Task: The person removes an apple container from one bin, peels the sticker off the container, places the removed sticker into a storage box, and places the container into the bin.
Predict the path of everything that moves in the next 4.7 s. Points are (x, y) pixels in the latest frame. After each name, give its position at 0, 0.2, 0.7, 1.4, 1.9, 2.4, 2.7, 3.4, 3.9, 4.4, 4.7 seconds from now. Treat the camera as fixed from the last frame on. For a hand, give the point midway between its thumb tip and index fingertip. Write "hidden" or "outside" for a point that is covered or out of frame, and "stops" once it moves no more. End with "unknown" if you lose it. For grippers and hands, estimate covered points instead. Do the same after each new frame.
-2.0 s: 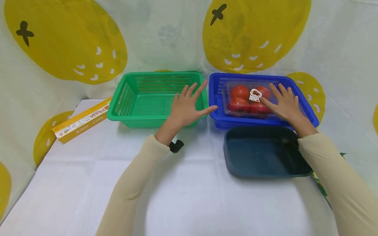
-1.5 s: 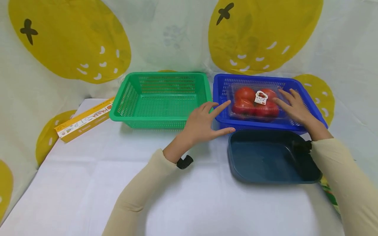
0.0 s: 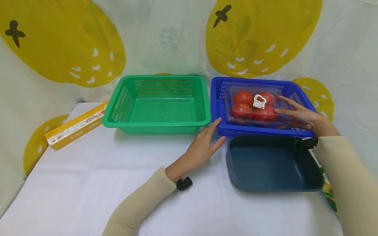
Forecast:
clear plastic container of red fruit: (254, 106) (254, 106) (254, 106) (253, 106) (251, 106) (252, 106) (252, 106) (255, 105) (258, 99) (257, 99) (255, 99)
white fruit label sticker: (259, 102) (259, 102) (259, 102) (258, 101) (257, 101) (257, 102) (257, 102) (260, 101) (264, 94) (263, 92) (261, 92)
right hand: (282, 102) (283, 102) (284, 102) (281, 109) (280, 106) (281, 104) (282, 103) (286, 102) (291, 97) (293, 95) (294, 95)

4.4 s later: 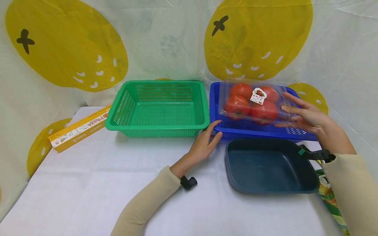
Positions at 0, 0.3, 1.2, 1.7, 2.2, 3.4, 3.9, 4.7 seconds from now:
clear plastic container of red fruit: (252, 103) (250, 103) (234, 114) (219, 122) (205, 139) (179, 164) (178, 167) (177, 167)
white fruit label sticker: (258, 96) (256, 96) (241, 106) (226, 115) (212, 132) (185, 159) (182, 163) (181, 162)
left hand: (225, 126) (224, 128) (204, 122) (191, 129) (174, 146) (149, 174) (147, 177) (146, 177)
right hand: (288, 99) (288, 99) (275, 108) (261, 118) (250, 137) (224, 165) (219, 167) (215, 167)

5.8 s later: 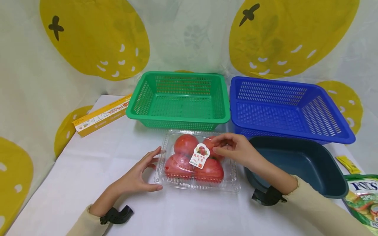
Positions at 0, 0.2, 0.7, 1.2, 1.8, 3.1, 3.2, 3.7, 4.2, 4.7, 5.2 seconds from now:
white fruit label sticker: (200, 156) (200, 156) (200, 156) (200, 156) (199, 156) (199, 157) (199, 157) (201, 159) (217, 159) (249, 160) (267, 163)
right hand: (217, 148) (212, 147) (208, 146) (207, 146) (207, 146) (210, 147) (210, 147) (215, 150) (232, 151) (264, 153) (284, 157)

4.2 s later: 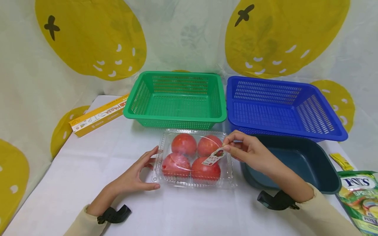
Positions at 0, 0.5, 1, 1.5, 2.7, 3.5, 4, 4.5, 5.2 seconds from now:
white fruit label sticker: (213, 157) (245, 157) (263, 160) (268, 160) (265, 163) stops
left hand: (163, 167) (162, 167) (162, 167) (163, 167) (163, 167) (163, 167) (162, 167) (158, 156) (147, 126)
right hand: (229, 149) (260, 151) (279, 155) (283, 156) (277, 156) (248, 170) (237, 171) (228, 160) (227, 159)

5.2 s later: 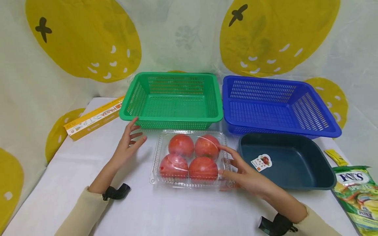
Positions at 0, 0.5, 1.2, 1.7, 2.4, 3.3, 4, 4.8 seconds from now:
clear plastic container of red fruit: (191, 159) (190, 157) (188, 159) (187, 163) (186, 148) (185, 108) (182, 93) (177, 96)
left hand: (144, 127) (137, 117) stops
right hand: (224, 158) (221, 157) (221, 157) (223, 158) (231, 144) (225, 106) (215, 88) (206, 90)

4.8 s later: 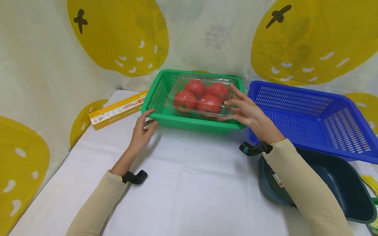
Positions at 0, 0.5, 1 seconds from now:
right hand: (232, 94) (226, 97) (224, 100)

